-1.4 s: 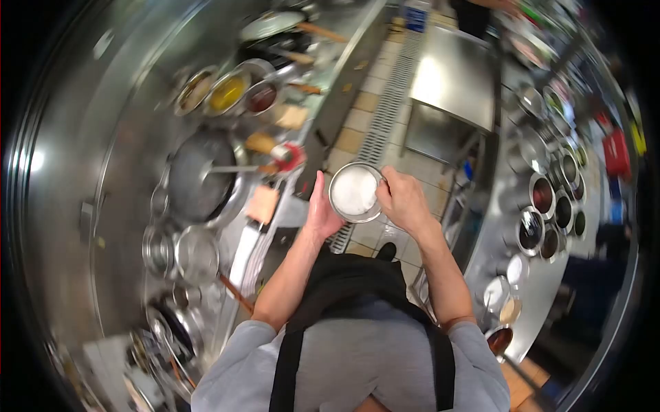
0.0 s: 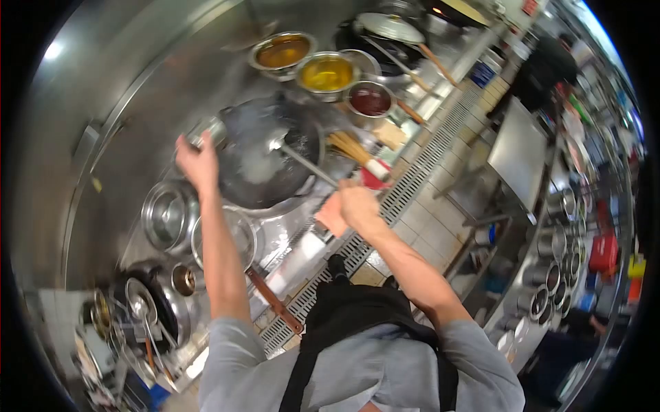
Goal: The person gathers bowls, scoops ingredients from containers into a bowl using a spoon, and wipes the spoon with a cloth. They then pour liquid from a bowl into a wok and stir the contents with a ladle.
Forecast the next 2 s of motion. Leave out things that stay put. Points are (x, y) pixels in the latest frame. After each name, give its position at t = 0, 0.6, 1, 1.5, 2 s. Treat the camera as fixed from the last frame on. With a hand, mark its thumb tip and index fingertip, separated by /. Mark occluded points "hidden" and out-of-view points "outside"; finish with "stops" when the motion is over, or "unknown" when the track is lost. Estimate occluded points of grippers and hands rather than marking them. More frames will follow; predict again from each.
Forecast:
small steel bowl: (208, 134) (511, 315) (514, 386) (518, 380) hidden
long-handled steel ladle: (306, 164) (337, 164) (337, 164) (337, 164) (321, 162)
left hand: (207, 137)/(189, 137) (480, 279)/(482, 286) (485, 311)/(480, 309) (436, 276)/(433, 275) (354, 300)/(354, 300)
right hand: (346, 197)/(345, 191) (483, 314)/(485, 308) (498, 384)/(495, 386) (516, 328)/(518, 324) (378, 185)/(374, 171)

